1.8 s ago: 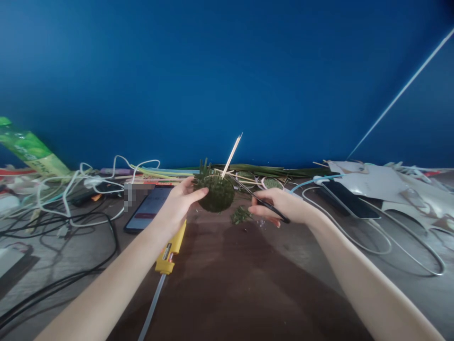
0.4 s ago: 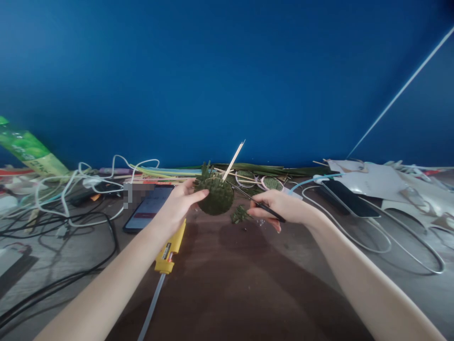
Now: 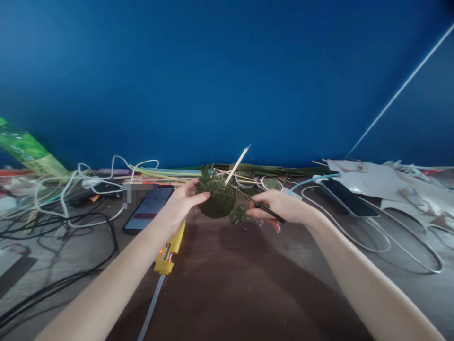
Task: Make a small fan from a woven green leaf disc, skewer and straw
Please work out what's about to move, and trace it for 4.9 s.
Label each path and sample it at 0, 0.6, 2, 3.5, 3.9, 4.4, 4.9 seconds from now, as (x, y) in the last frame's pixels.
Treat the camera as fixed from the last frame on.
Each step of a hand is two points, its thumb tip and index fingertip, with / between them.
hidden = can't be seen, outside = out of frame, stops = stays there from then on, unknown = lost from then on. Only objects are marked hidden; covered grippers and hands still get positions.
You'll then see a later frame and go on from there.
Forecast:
left hand: (212, 193)/(207, 182) (211, 194)/(205, 181) (216, 196)/(215, 185) (217, 197)/(217, 186) (218, 198)/(218, 187) (219, 199)/(219, 190) (222, 201)/(222, 193)
right hand: (247, 213)/(260, 219) (251, 213)/(262, 220) (252, 213)/(262, 220) (248, 214)/(257, 219) (252, 212)/(258, 220) (251, 213)/(256, 219) (259, 215)/(260, 222)

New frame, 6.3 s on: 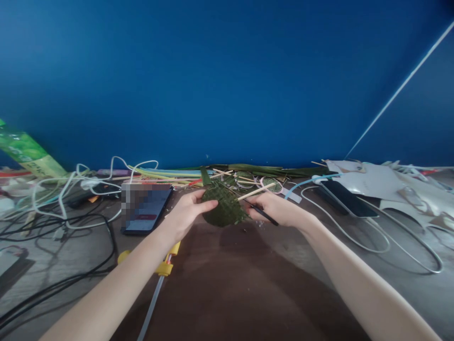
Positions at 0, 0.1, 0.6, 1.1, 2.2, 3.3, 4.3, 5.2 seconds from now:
woven green leaf disc on skewer: (222, 204) (222, 204) (223, 207) (224, 210) (211, 221) (214, 209) (223, 215) (223, 216)
black-handled scissors: (252, 206) (252, 206) (254, 209) (254, 210) (267, 205) (260, 213) (248, 211) (246, 210)
left hand: (221, 202)/(221, 191) (221, 201)/(220, 192) (223, 205)/(223, 196) (223, 206)/(223, 198) (216, 214)/(216, 201) (214, 203)/(212, 186) (228, 211)/(230, 196) (228, 211)/(229, 197)
right hand: (253, 213)/(256, 218) (254, 213)/(257, 218) (257, 219)/(261, 223) (255, 217)/(262, 222) (261, 218)/(271, 224) (255, 230)/(258, 226) (240, 229)/(246, 225) (239, 226)/(245, 225)

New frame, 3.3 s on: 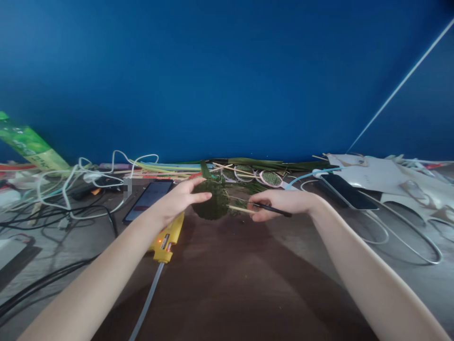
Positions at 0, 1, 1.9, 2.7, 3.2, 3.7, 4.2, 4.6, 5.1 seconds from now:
woven green leaf disc on skewer: (211, 200) (221, 205) (220, 206) (220, 207) stops
black-handled scissors: (257, 204) (245, 202) (243, 201) (243, 201) (247, 200) stops
left hand: (212, 194)/(210, 178) (225, 201)/(227, 188) (225, 202)/(226, 188) (224, 202)/(226, 190) (225, 204)/(228, 192) (225, 207)/(228, 196) (224, 206)/(225, 194) (224, 203)/(222, 195) (225, 206)/(226, 194)
right hand: (251, 219)/(255, 217) (237, 218)/(243, 216) (236, 215)/(242, 215) (234, 216)/(239, 213) (238, 211)/(249, 215) (239, 220)/(247, 219) stops

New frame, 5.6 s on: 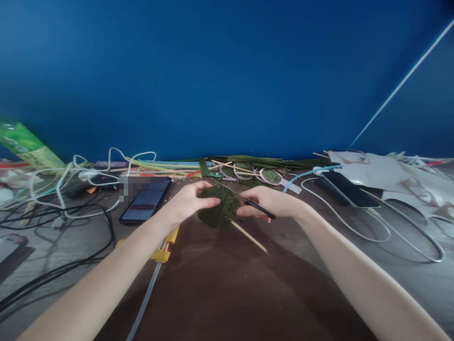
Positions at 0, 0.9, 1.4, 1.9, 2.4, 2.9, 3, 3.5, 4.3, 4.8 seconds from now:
woven green leaf disc on skewer: (217, 206) (217, 204) (217, 207) (216, 200) (217, 201) (217, 201) (216, 200) (213, 192) (209, 186) (197, 174)
black-handled scissors: (245, 199) (246, 199) (245, 200) (247, 197) (247, 199) (247, 198) (247, 197) (251, 190) (253, 179) (264, 168)
pile of green leaf trimmings: hidden hidden hidden hidden hidden hidden hidden (238, 207) (238, 207) (271, 200)
left hand: (222, 200)/(218, 193) (222, 198)/(218, 191) (223, 201)/(220, 195) (220, 195)/(213, 188) (221, 197)/(215, 189) (220, 195)/(217, 187) (219, 194)/(218, 185) (211, 184)/(211, 178) (204, 183)/(205, 172) (188, 178)/(190, 162)
right hand: (238, 214)/(248, 216) (238, 213)/(248, 215) (236, 216)/(247, 216) (236, 209)/(250, 212) (236, 211)/(249, 213) (237, 212)/(250, 212) (237, 209)/(249, 211) (241, 201)/(250, 207) (244, 187)/(250, 192) (250, 170)/(259, 178)

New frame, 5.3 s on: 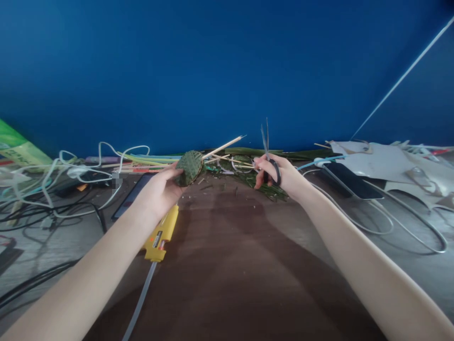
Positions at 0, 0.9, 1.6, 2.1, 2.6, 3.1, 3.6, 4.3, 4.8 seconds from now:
woven green leaf disc on skewer: (189, 168) (218, 214) (226, 231) (227, 234) (226, 233) (227, 232) (226, 232) (224, 228) (229, 224)
black-handled scissors: (268, 156) (266, 175) (254, 185) (249, 184) stops
left hand: (181, 172)/(182, 154) (213, 206)/(220, 193) (224, 220)/(233, 212) (224, 222)/(234, 216) (225, 222)/(233, 216) (224, 222)/(233, 215) (225, 221)/(233, 215) (221, 213)/(231, 209) (229, 209)/(232, 207)
right hand: (253, 160)/(257, 169) (256, 178)/(255, 178) (246, 197)/(249, 176) (264, 184)/(252, 170) (258, 194)/(256, 196) (256, 203)/(259, 206) (256, 204)/(259, 206) (260, 198)/(254, 204) (239, 218)/(231, 216)

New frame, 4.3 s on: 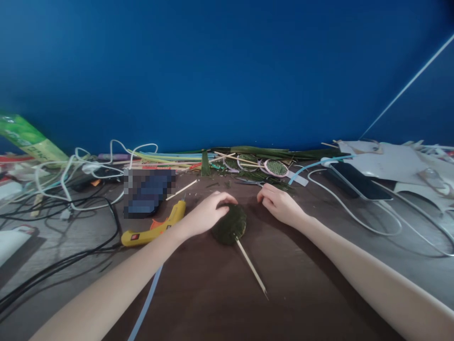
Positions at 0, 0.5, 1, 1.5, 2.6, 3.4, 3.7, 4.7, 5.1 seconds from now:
woven green leaf disc on skewer: (229, 224) (235, 220) (239, 200) (239, 202) (190, 166) (215, 160) (216, 173) (225, 212) (224, 224)
yellow hot glue gun: (165, 226) (165, 226) (165, 226) (165, 226) (167, 228) (248, 218) (265, 206) (281, 205) (291, 194)
left hand: (227, 209)/(236, 206) (235, 205)/(238, 204) (239, 204)/(241, 198) (242, 207)/(242, 198) (196, 168)/(194, 163) (217, 165)/(217, 162) (218, 173)/(219, 166) (222, 215)/(223, 211) (222, 226)/(223, 222)
right hand: (265, 196)/(258, 202) (244, 215)/(237, 213) (246, 205)/(248, 207) (248, 209)/(249, 212) (187, 243)/(174, 236) (275, 232)/(260, 236) (292, 216)/(274, 222) (287, 219)/(295, 220) (294, 208)/(300, 203)

